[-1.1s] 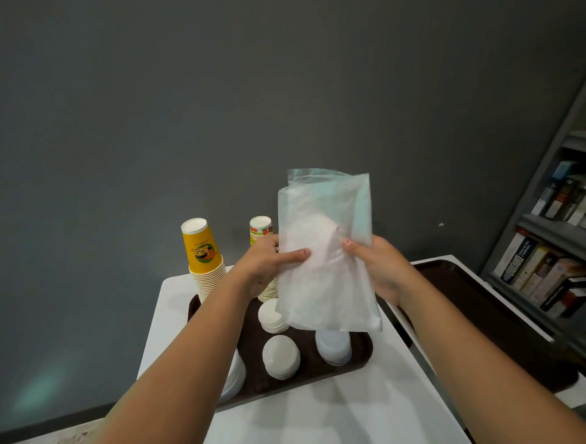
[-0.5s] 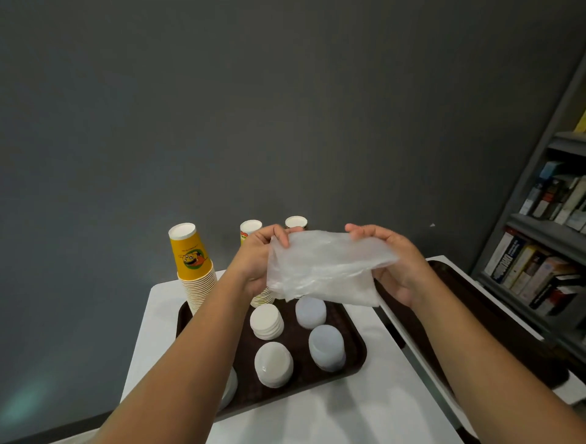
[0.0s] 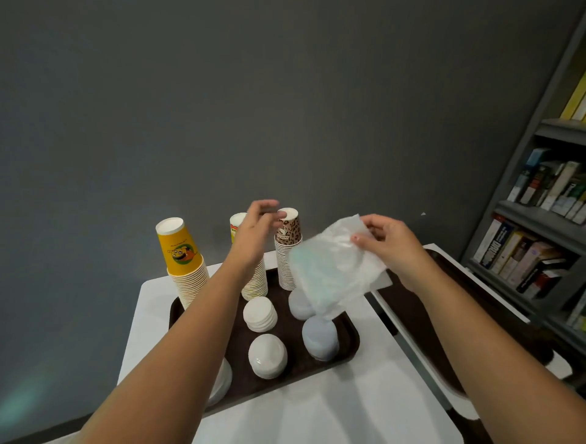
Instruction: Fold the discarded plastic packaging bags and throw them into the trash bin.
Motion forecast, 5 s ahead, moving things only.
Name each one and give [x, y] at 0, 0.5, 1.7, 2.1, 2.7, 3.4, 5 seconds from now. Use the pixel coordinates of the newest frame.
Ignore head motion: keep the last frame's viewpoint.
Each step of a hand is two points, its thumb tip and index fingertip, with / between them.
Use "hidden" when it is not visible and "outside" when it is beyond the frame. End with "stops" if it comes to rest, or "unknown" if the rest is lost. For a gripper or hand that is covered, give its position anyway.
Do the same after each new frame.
translucent white plastic bags: [337, 266] [344, 269] [377, 246] [403, 261] [448, 285] [547, 380] outside
left hand: [277, 216]/[282, 207] [333, 267]/[334, 261] [370, 250]/[372, 238] [397, 259]/[408, 254] [412, 244]/[421, 226] [546, 378]/[543, 369] outside
right hand: [350, 237]/[346, 227] [356, 225]/[351, 229] [380, 251]/[374, 235] [403, 260]/[396, 248] [459, 285]/[467, 275] [551, 374]/[549, 355] outside

